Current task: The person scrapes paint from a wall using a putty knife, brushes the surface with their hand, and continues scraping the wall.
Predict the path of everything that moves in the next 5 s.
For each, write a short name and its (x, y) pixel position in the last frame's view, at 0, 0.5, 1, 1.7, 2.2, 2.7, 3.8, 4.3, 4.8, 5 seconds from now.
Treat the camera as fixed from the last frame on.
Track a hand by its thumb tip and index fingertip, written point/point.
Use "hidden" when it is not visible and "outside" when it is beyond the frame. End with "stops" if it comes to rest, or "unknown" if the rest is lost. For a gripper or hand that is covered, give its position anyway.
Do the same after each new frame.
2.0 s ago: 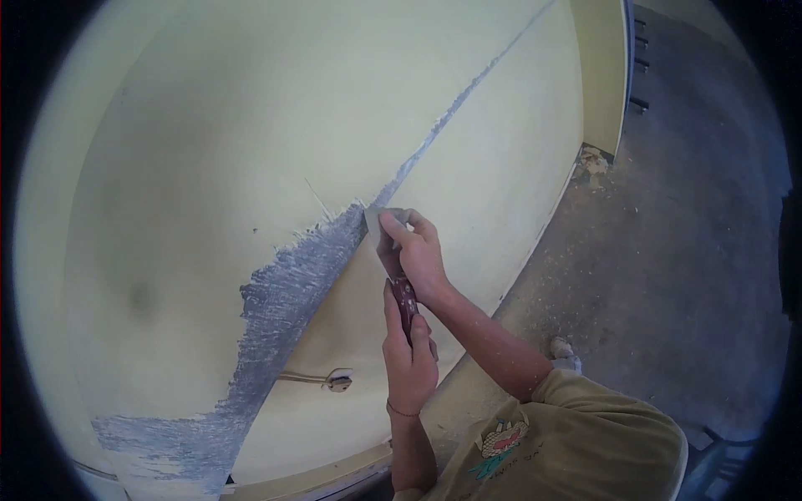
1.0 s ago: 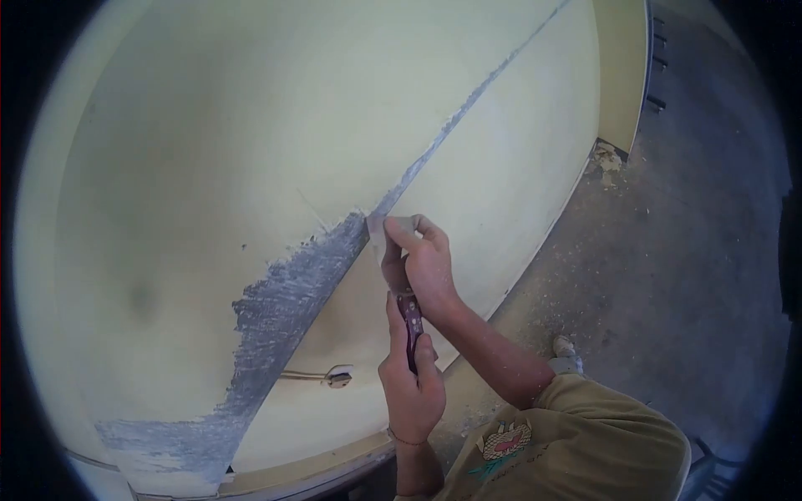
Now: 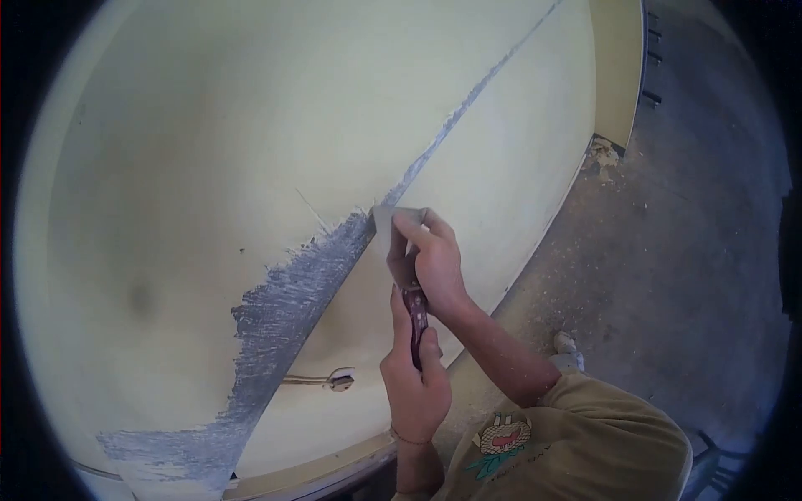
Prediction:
putty knife with dark red handle: (407, 283) (407, 285) (412, 276) (401, 279) (410, 257) (406, 294) (413, 275) (407, 282) (414, 285) (416, 267)
left hand: (426, 337)/(396, 295) (424, 339)/(396, 291) (426, 326)/(400, 279) (413, 332)/(390, 288) (420, 304)/(397, 256) (425, 344)/(396, 301) (438, 318)/(404, 282) (434, 325)/(402, 290) (441, 328)/(404, 293) (440, 310)/(404, 272)
right hand: (408, 204)/(405, 226) (400, 219)/(396, 238) (404, 203)/(399, 226) (406, 201)/(399, 230) (408, 180)/(407, 210) (397, 218)/(394, 244) (397, 197)/(398, 222) (389, 202)/(393, 228) (390, 206)/(396, 230) (391, 177)/(394, 204)

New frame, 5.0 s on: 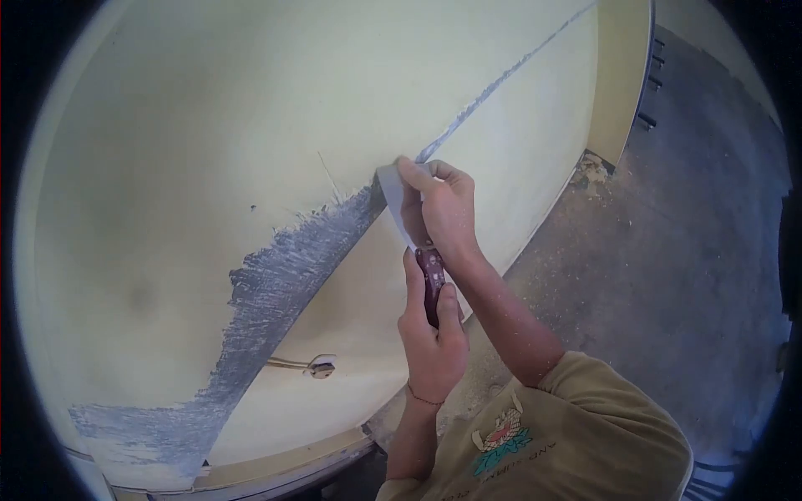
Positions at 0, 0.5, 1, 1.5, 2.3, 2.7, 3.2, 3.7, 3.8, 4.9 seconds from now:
putty knife with dark red handle: (422, 245) (421, 268) (419, 252) (423, 257) (431, 225) (423, 259) (419, 242) (406, 259) (407, 260) (440, 291)
left hand: (443, 290)/(408, 252) (442, 307)/(420, 279) (441, 289)/(437, 275) (450, 297)/(443, 280) (463, 270)/(451, 252) (457, 292)/(446, 272) (459, 273)/(449, 253) (435, 291)/(419, 270) (444, 289)/(418, 263) (487, 319)/(487, 311)
right hand: (407, 157)/(406, 183) (411, 233)/(405, 235) (407, 212)/(401, 227) (408, 212)/(408, 231) (411, 180)/(416, 212) (403, 213)/(412, 243) (388, 198)/(407, 229) (373, 222)/(388, 244) (369, 220)/(382, 245) (466, 311)/(457, 304)

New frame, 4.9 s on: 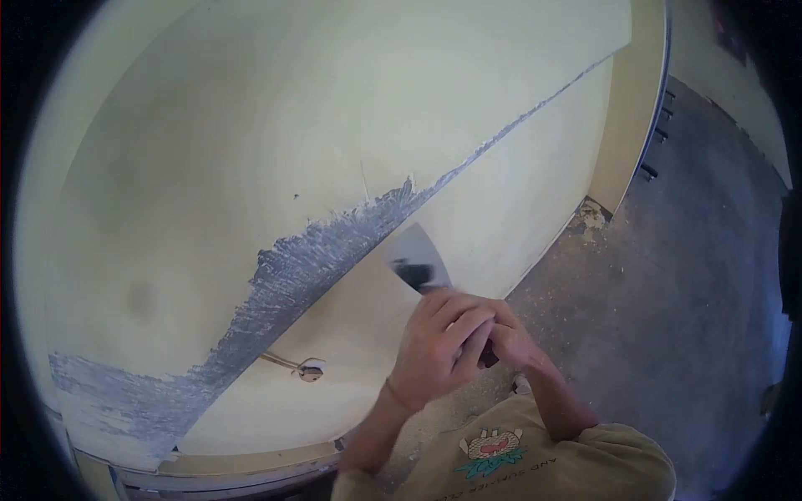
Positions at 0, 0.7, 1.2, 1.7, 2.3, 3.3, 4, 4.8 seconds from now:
putty knife with dark red handle: (445, 298) (445, 263) (444, 244) (443, 238) (450, 244) (455, 240) (466, 232) (465, 231)
left hand: (487, 323)/(487, 316) (473, 256)/(458, 261) (466, 235)/(455, 238) (462, 230)/(451, 233) (466, 232)/(456, 232) (472, 219)/(461, 224) (479, 214)/(471, 220) (471, 210)/(463, 217)
right hand: (465, 320)/(457, 315) (480, 290)/(473, 283) (484, 268)/(479, 265) (479, 269)/(476, 266) (484, 265)/(480, 262) (493, 264)/(491, 248) (495, 255)/(496, 245) (496, 252)/(499, 241)

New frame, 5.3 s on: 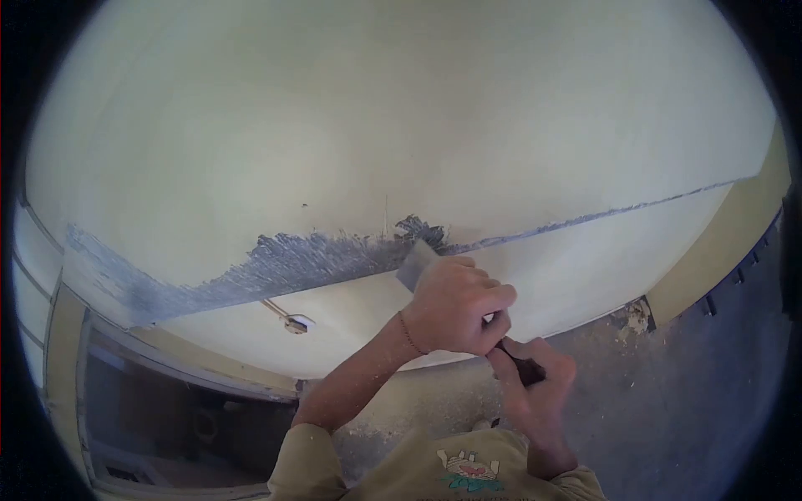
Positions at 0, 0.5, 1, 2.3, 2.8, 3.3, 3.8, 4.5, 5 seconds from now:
putty knife with dark red handle: (472, 319) (454, 316) (442, 312) (441, 311) (438, 310) (450, 335) (431, 324) (433, 333) (409, 319)
left hand: (485, 302)/(468, 306) (473, 296)/(457, 302) (466, 286)/(442, 295) (459, 322)/(446, 316) (464, 324)/(447, 318) (452, 326)/(437, 319) (445, 323)/(427, 319) (446, 332)/(427, 325) (420, 316)/(400, 309)
right hand: (491, 353)/(499, 349) (477, 349)/(487, 344) (467, 348)/(478, 347) (465, 349)/(477, 354) (457, 346)/(473, 353) (459, 359)/(476, 371) (457, 372)/(467, 376) (453, 373)/(475, 385) (430, 361)/(450, 377)

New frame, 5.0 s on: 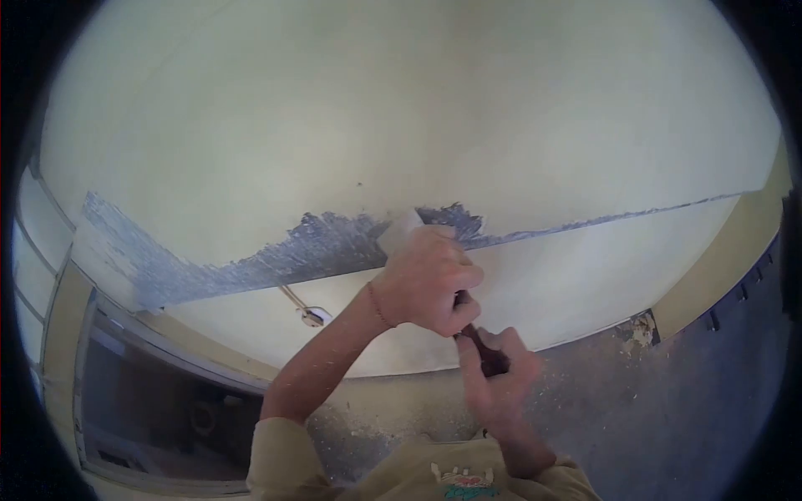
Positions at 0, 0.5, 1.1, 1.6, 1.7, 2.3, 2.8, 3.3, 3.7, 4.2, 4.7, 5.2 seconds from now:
putty knife with dark red handle: (449, 301) (475, 318) (447, 301) (470, 325) (442, 292) (465, 326) (445, 296) (465, 335) (478, 330) (452, 332) (423, 297) (432, 311)
left hand: (459, 298)/(443, 289) (488, 314)/(471, 306) (464, 297)/(445, 295) (478, 315)/(461, 311) (454, 291)/(436, 287) (480, 320)/(462, 315) (460, 284)/(443, 280) (476, 321)/(460, 313) (494, 324)/(480, 321) (467, 323)/(450, 316) (439, 282)/(425, 278) (448, 317)/(436, 309)
right hand: (466, 342)/(485, 359) (494, 356)/(516, 372) (471, 341)/(492, 356) (489, 360)/(512, 372) (466, 332)/(487, 342) (480, 355)/(504, 372) (465, 333)/(485, 346) (487, 371)/(507, 382) (501, 364)/(515, 375) (471, 363)/(494, 378) (455, 337)/(468, 347) (453, 346)/(466, 356)

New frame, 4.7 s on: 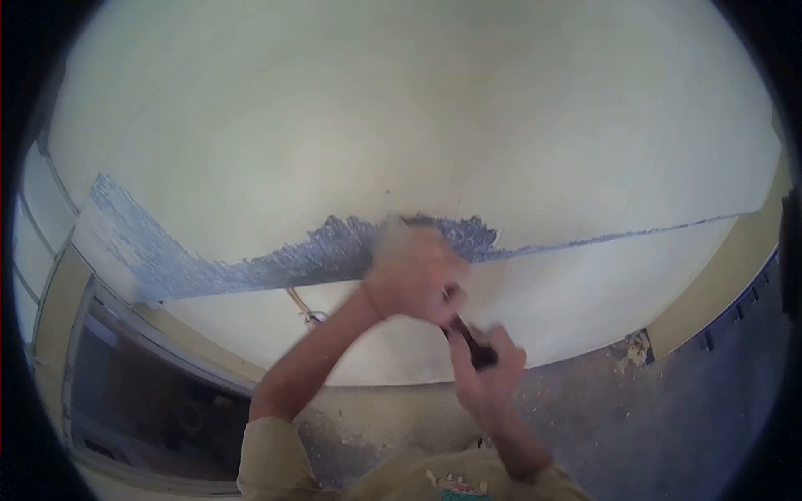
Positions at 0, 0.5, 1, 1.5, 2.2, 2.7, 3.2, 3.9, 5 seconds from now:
putty knife with dark red handle: (439, 303) (444, 318) (437, 314) (429, 322) (439, 320) (440, 314) (400, 296) (386, 315) (388, 320)
left hand: (455, 289)/(442, 285) (460, 324)/(450, 316) (452, 319)/(437, 310) (449, 327)/(432, 320) (450, 324)/(438, 317) (454, 314)/(441, 308) (415, 293)/(398, 290) (399, 313)/(383, 310) (396, 322)/(382, 317)
right hand: (467, 343)/(478, 353) (463, 352)/(475, 363) (454, 348)/(471, 359) (448, 357)/(465, 370) (456, 355)/(470, 369) (455, 350)/(475, 370) (419, 332)/(438, 350) (405, 346)/(424, 368) (405, 358)/(417, 371)

